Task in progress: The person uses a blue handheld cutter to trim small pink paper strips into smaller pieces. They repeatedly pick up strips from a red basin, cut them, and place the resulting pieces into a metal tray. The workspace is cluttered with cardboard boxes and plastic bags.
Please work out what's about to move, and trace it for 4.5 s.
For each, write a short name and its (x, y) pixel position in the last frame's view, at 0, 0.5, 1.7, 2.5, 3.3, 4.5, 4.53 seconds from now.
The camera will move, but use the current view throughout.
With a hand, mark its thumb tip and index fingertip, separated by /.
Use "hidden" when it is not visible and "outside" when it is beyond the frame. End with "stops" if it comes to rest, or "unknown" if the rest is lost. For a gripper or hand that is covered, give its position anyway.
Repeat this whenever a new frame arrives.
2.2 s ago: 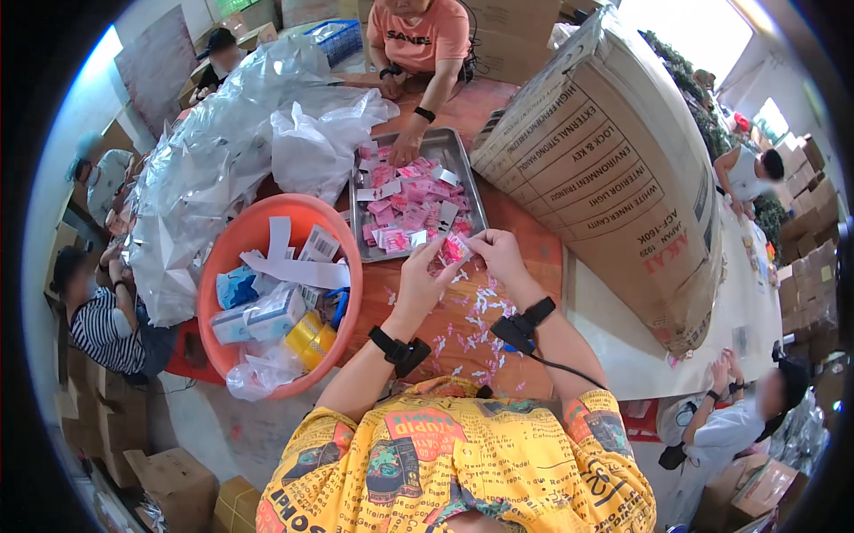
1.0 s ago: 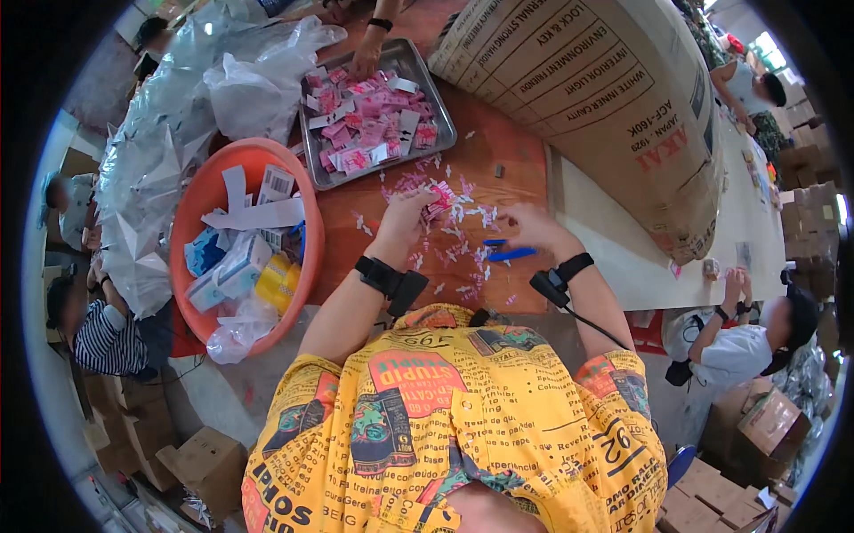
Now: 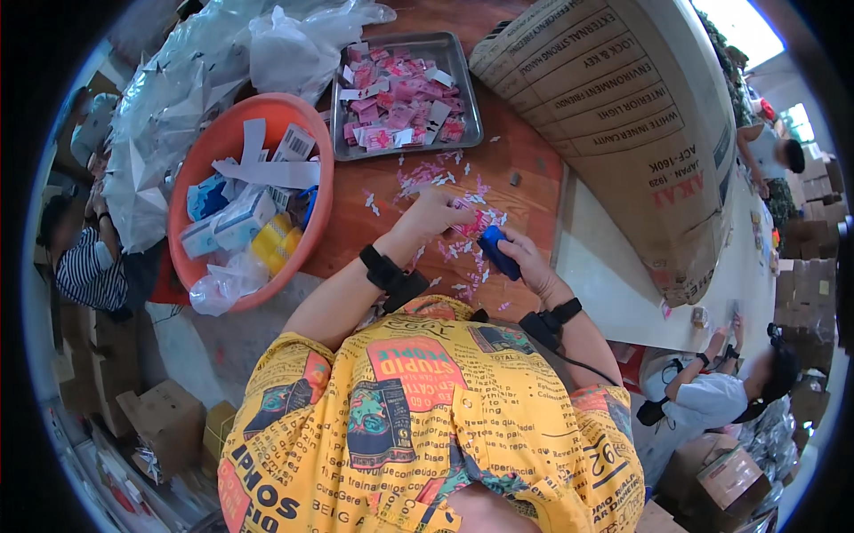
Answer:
small bag with pink header card: (471, 220) (474, 222) (477, 228) (459, 232) (415, 189) (318, 208) (319, 207)
left hand: (475, 216)/(470, 223) (479, 224)/(465, 231) (491, 251)/(478, 245) (450, 222)/(457, 234) (420, 195)/(419, 196) (315, 203)/(325, 194) (315, 202)/(326, 193)
right hand: (498, 243)/(485, 235) (501, 245)/(490, 239) (495, 257)/(491, 250) (488, 234)/(492, 226) (537, 222)/(534, 218) (383, 81)/(384, 75) (383, 77)/(383, 72)

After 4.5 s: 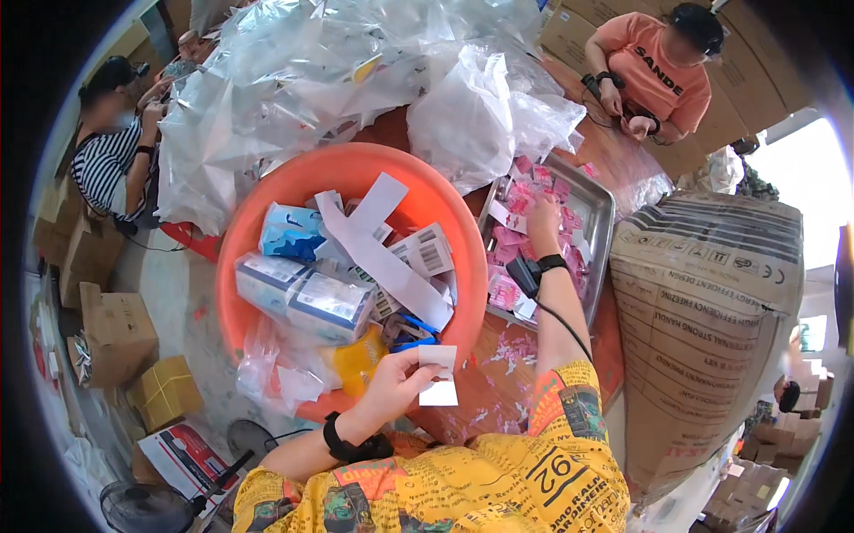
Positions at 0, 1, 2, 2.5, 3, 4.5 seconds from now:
small bag with pink header card: (438, 376) (569, 411) (575, 441) (585, 444) (598, 442) (570, 421)
left hand: (437, 371)/(449, 361) (564, 413)/(562, 417) (595, 411)/(592, 410) (597, 428)/(589, 421) (588, 433)/(595, 429) (560, 409)/(565, 399)
right hand: (531, 205)/(533, 198) (592, 413)/(595, 412) (603, 428)/(609, 418) (610, 435)/(618, 427) (635, 431)/(630, 420) (572, 440)/(577, 431)

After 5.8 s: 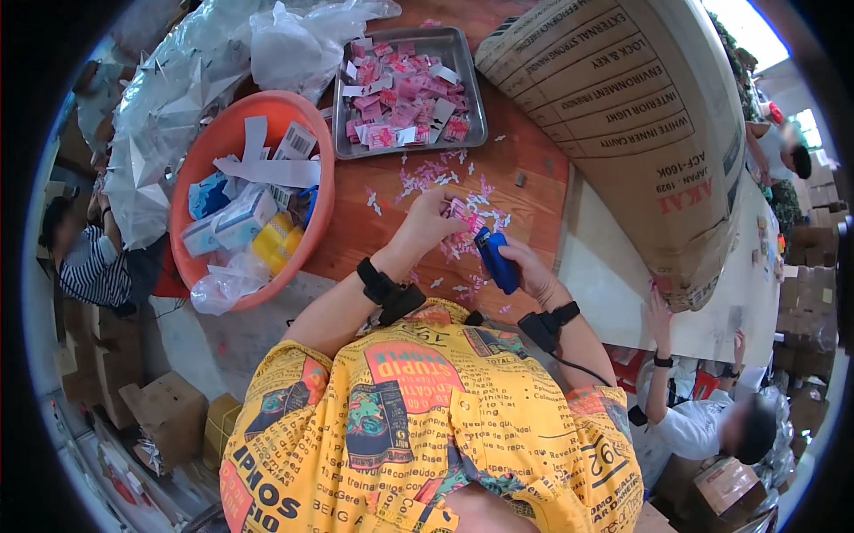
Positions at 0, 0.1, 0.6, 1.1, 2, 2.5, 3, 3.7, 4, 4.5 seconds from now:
blue stapler: (496, 260) (499, 261) (499, 261) (501, 254) (493, 238) (488, 250) stops
small bag with pink header card: (463, 216) (468, 215) (478, 221) (481, 222) (458, 205) (527, 220) (614, 236) stops
small bag with pink header card: hidden hidden hidden hidden hidden hidden (433, 71) (465, 134) (451, 147) (451, 142)
left hand: (467, 224)/(463, 204) (473, 227)/(470, 204) (478, 231)/(478, 208) (497, 244)/(484, 229) (449, 197)/(451, 201) (493, 163)/(491, 163) (450, 67)/(453, 70) (464, 145)/(465, 149) (439, 161)/(431, 117) (447, 162)/(444, 131)
right hand: (500, 248)/(485, 248) (499, 243)/(485, 246) (493, 242)/(484, 243) (493, 249)/(489, 245) (484, 241)/(491, 232) (538, 224)/(532, 234) (505, 273)/(523, 247) (485, 140)/(477, 143) (470, 142)/(465, 148) (474, 143)/(468, 144)

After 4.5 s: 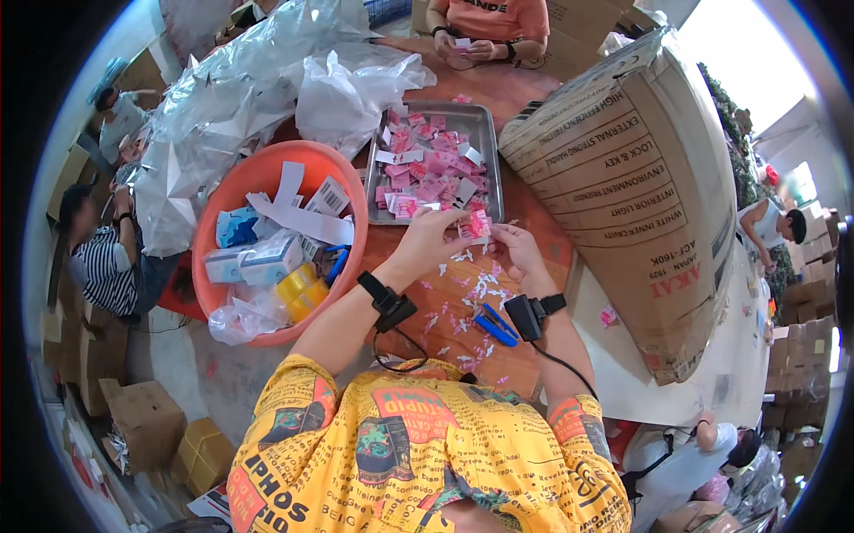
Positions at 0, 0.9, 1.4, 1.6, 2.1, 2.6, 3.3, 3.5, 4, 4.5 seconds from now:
small bag with pink header card: (474, 225) (475, 247) (460, 254) (468, 263) (476, 277) (478, 293) stops
left hand: (469, 244)/(469, 214) (471, 241)/(473, 242) (459, 246)/(459, 248) (465, 257)/(465, 259) (475, 272)/(473, 274) (481, 289)/(474, 287) (484, 292)/(484, 290) (481, 291)/(481, 289) (485, 295)/(482, 290) (495, 312)/(483, 306)
right hand: (493, 227)/(487, 228) (487, 244)/(486, 244) (491, 351)/(494, 313) (495, 334)/(505, 304) (496, 308)/(483, 300) (498, 307)/(488, 297) (498, 315)/(489, 303) (497, 316)/(488, 305) (497, 314)/(490, 303) (489, 323)/(488, 308)

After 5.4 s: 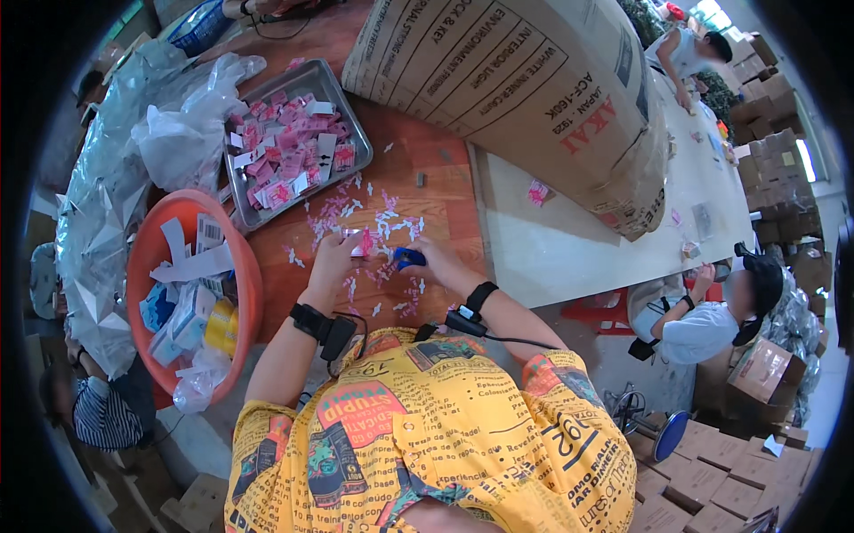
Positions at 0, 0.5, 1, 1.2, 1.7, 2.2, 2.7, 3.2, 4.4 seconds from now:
small bag with pink header card: (362, 244) (404, 234) (547, 199) (563, 218) stops
small bag with pink header card: hidden hidden hidden hidden hidden (297, 110) (374, 165) (382, 196) (389, 220)
left hand: (357, 233)/(363, 240) (390, 235)/(395, 233) (313, 235)/(318, 236) (273, 209)/(277, 214) (289, 114)/(300, 123) (311, 101)/(315, 100) (371, 182)/(373, 184) (372, 213)/(374, 175) (390, 204)/(393, 204)
right hand: (402, 271)/(406, 252) (426, 225)/(422, 222) (538, 193)/(525, 185) (561, 210)/(557, 206) (482, 226)/(483, 218) (433, 254)/(435, 252) (385, 181)/(381, 189) (391, 197)/(389, 203) (403, 214)/(404, 217)

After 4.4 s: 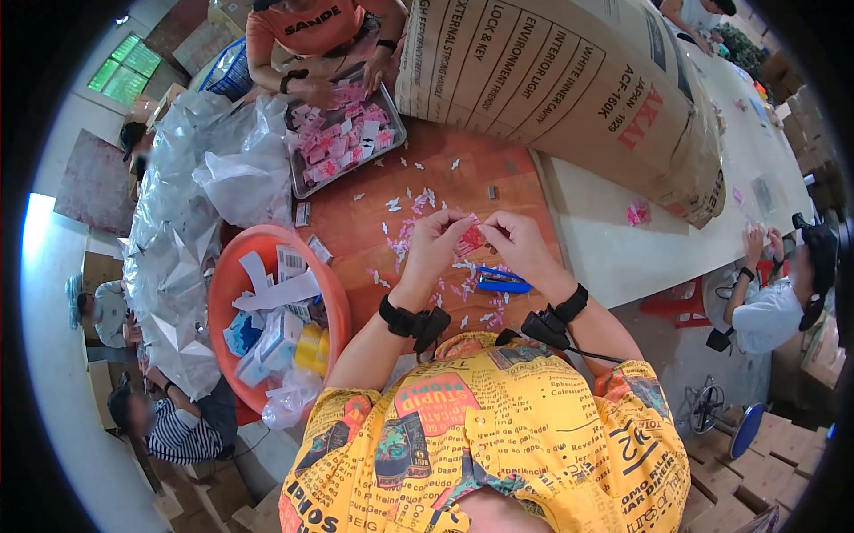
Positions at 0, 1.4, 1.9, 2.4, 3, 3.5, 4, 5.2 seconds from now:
blue stapler: (502, 281) (497, 275) (499, 276) (498, 267) (495, 280) (504, 263) (511, 269) (511, 269)
small bag with pink header card: (470, 237) (455, 264) (460, 260) (462, 261) (469, 276) (459, 269) (563, 226) (624, 198)
orange-red plastic basin of supplies: (278, 324) (278, 324) (278, 324) (278, 324) (278, 324) (278, 324) (278, 324) (313, 317)
left hand: (469, 222)/(472, 221) (465, 264)/(460, 257) (473, 265)/(469, 256) (484, 276)/(470, 256) (491, 290)/(480, 275) (456, 261)/(462, 260) (485, 269)/(484, 264) (273, 390)/(275, 388)
right hand: (483, 231)/(484, 233) (486, 264)/(481, 267) (487, 268)/(483, 267) (490, 271)/(489, 270) (491, 283)/(495, 285) (502, 270)/(502, 256) (570, 230)/(567, 228) (493, 178)/(491, 174)

